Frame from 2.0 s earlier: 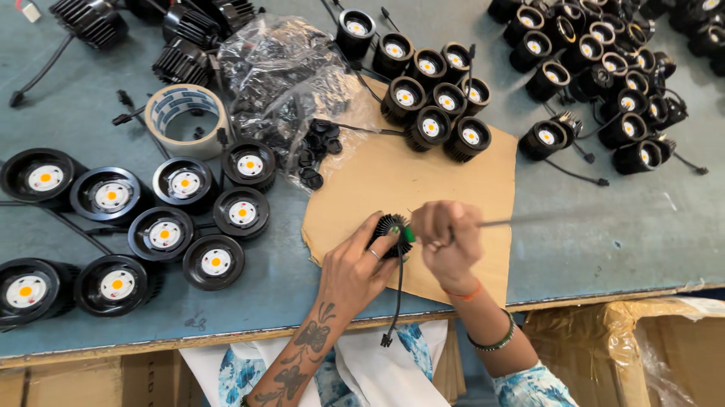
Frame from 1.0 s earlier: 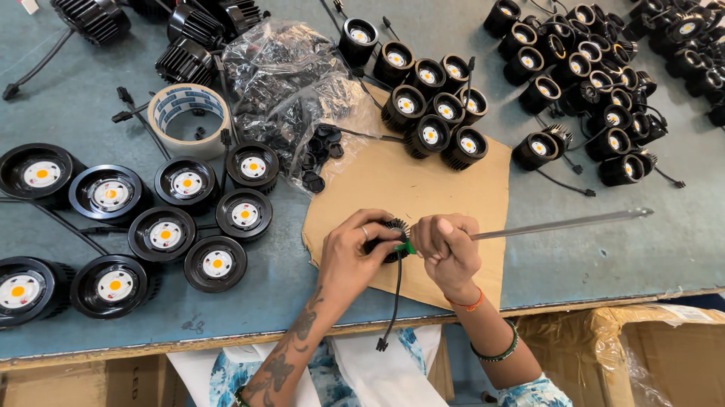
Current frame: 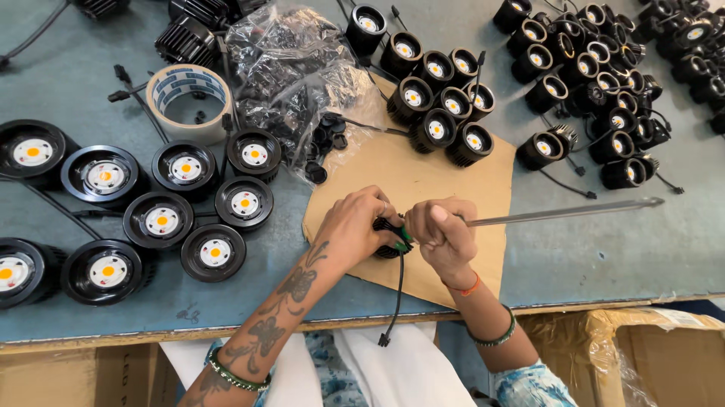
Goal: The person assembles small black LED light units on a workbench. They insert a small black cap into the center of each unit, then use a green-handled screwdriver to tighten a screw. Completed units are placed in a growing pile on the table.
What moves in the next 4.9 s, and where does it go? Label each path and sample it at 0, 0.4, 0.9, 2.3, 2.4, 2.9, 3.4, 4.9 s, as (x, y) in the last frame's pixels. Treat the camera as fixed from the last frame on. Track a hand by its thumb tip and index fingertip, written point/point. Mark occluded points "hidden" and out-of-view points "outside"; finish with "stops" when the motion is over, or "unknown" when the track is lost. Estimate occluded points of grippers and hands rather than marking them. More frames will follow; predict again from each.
green-handled screwdriver: (487, 222) (488, 224) (592, 240) (408, 197) stops
black LED light unit with cable: (387, 237) (389, 237) (391, 235) (383, 218) (378, 219) (432, 105) (381, 70) (378, 72)
black LED light unit with cable: (539, 150) (539, 150) (539, 150) (539, 150) (539, 150) (539, 150) (539, 150) (378, 249)
left hand: (398, 242)/(399, 222) (396, 241)/(397, 223) (393, 265)/(395, 202) (360, 235)/(345, 190) (358, 228)/(346, 197) (366, 222)/(362, 201) (367, 235)/(367, 224) (384, 279)/(396, 223)
right hand: (436, 208)/(441, 237) (440, 217)/(446, 244) (534, 219)/(516, 253) (376, 264)/(393, 200) (358, 250)/(382, 193) (405, 121)/(436, 92) (369, 74)/(391, 53) (391, 218)/(365, 233)

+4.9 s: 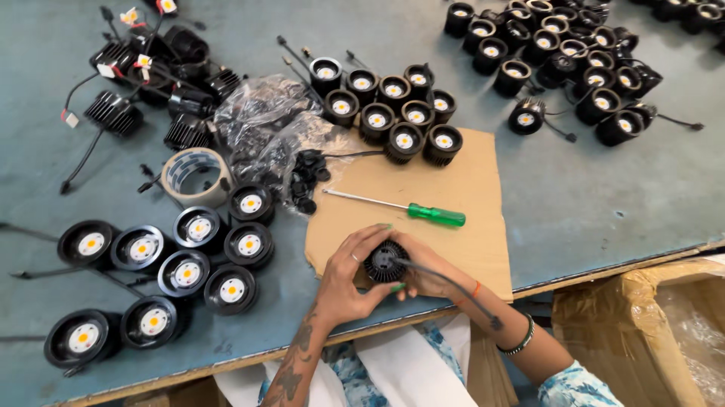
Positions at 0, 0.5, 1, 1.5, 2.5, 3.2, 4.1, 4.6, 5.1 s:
green-handled screwdriver: (395, 206) (395, 206) (395, 206) (437, 196) (438, 219) (527, 191) (439, 200) (438, 207) (438, 207)
left hand: (393, 286)/(387, 232) (403, 281)/(366, 216) (397, 286)/(371, 225) (398, 290)/(377, 238) (405, 286)/(386, 236) (403, 285)/(384, 233) (392, 294)/(387, 274) (390, 295)/(381, 262) (396, 285)/(378, 241)
right hand: (394, 230)/(375, 250) (409, 251)/(404, 236) (398, 234)/(392, 228) (449, 214)/(448, 201) (423, 218)/(438, 250) (526, 187)/(517, 214) (458, 227)/(459, 219) (387, 249)/(382, 242) (430, 251)/(424, 235)

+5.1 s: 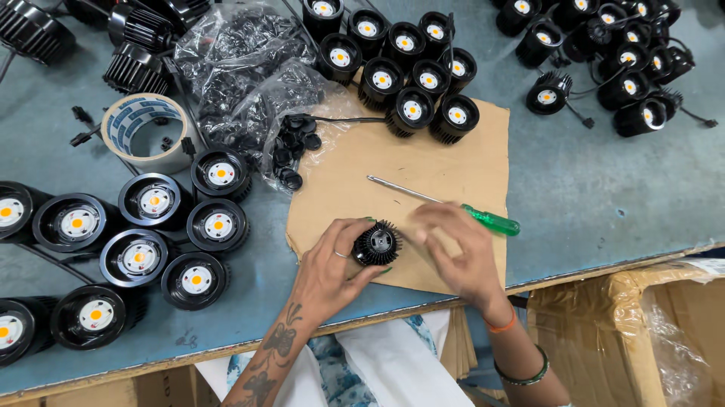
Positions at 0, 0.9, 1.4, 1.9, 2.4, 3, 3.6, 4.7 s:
small black round cap: hidden hidden hidden hidden hidden (390, 190) (399, 187) (392, 231)
left hand: (382, 270)/(368, 223) (383, 267)/(373, 209) (376, 269)/(382, 244) (360, 262)/(378, 247) (369, 256)/(377, 244) (373, 258)/(383, 243) (372, 259)/(380, 243) (380, 260)/(390, 249)
right hand: (424, 237)/(418, 220) (389, 236)/(390, 226) (381, 291)/(385, 282) (437, 175)/(433, 164) (316, 144)/(312, 129) (393, 192)/(401, 189) (410, 191)/(400, 177) (403, 239)/(389, 220)

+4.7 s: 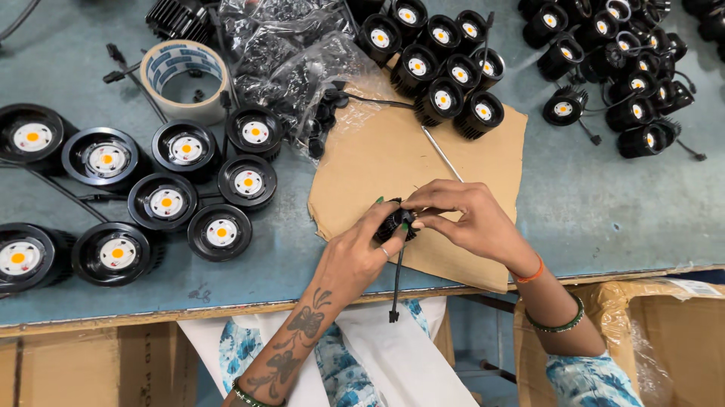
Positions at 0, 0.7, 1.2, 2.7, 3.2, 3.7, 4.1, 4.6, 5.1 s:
green-handled screwdriver: (459, 179) (459, 179) (459, 179) (459, 179) (468, 194) (506, 204) (525, 208) (505, 205) (544, 213)
left hand: (390, 245)/(403, 234) (395, 246)/(406, 236) (401, 248)/(399, 232) (398, 218)/(388, 209) (395, 223)/(388, 214) (394, 225)/(403, 210) (398, 232)/(408, 208) (401, 237)/(408, 212) (403, 233)/(413, 209)
right hand: (417, 225)/(406, 205) (422, 229)/(410, 212) (423, 233)/(410, 219) (418, 217)/(416, 181) (475, 212)/(482, 197) (480, 215)/(465, 232) (512, 204)/(478, 231) (470, 196)/(447, 228) (496, 199)/(472, 226)

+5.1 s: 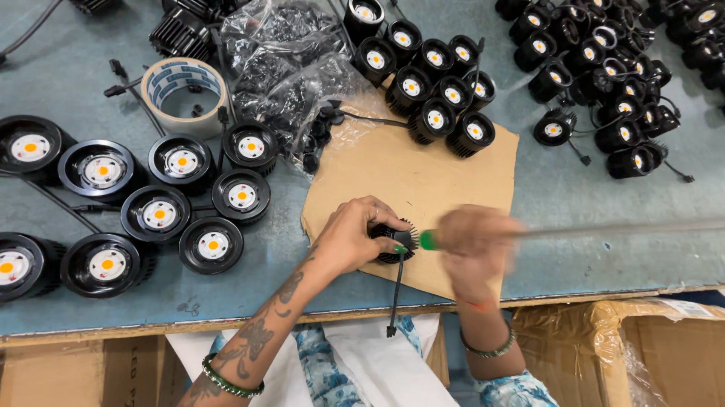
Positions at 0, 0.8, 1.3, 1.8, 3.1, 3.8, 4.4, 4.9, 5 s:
green-handled screwdriver: (532, 233) (583, 273) (585, 240) (496, 193) (443, 176) (421, 190) stops
black LED light unit with cable: (392, 241) (394, 241) (393, 240) (390, 239) (391, 240) (370, 221) (524, 128) (496, 129) (496, 129)
left hand: (395, 249)/(406, 225) (397, 248)/(407, 225) (397, 256)/(408, 222) (395, 257)/(389, 187) (385, 263)/(393, 212) (345, 226)/(335, 207) (357, 235)/(359, 216) (349, 241)/(354, 225) (348, 241)/(353, 225)
right hand: (485, 218)/(462, 243) (494, 231)/(476, 253) (577, 228)/(524, 248) (462, 189)/(452, 219) (440, 194)/(446, 193) (347, 249)/(374, 187) (488, 126)/(510, 115) (499, 110)/(510, 101) (524, 116)/(551, 95)

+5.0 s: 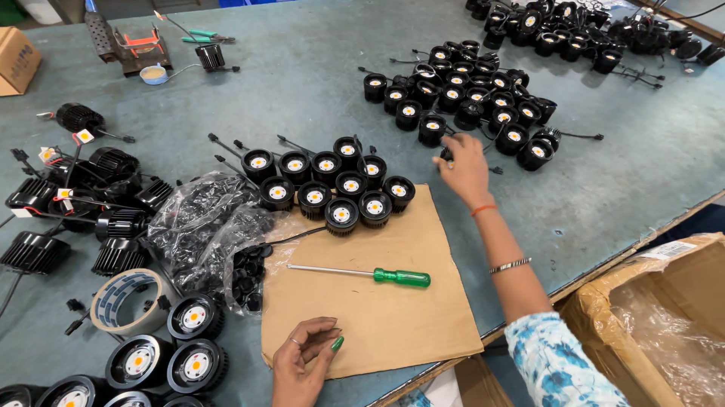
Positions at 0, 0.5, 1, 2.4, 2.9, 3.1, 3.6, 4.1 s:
black LED light unit with cable: (452, 153) (464, 178) (349, 322) (347, 326) (363, 333) stops
left hand: (333, 344)/(331, 326) (332, 344)/(331, 330) (351, 356)/(332, 304) (367, 343)/(336, 302) (375, 359)/(345, 306) (372, 356)/(354, 308) (366, 358)/(364, 321) (362, 352)/(374, 327)
right hand: (431, 161)/(441, 136) (450, 192)/(470, 161) (353, 345)/(327, 323) (381, 313)/(377, 288) (375, 301)/(370, 279) (375, 308)/(370, 299) (382, 365)/(376, 356) (391, 319)/(370, 312)

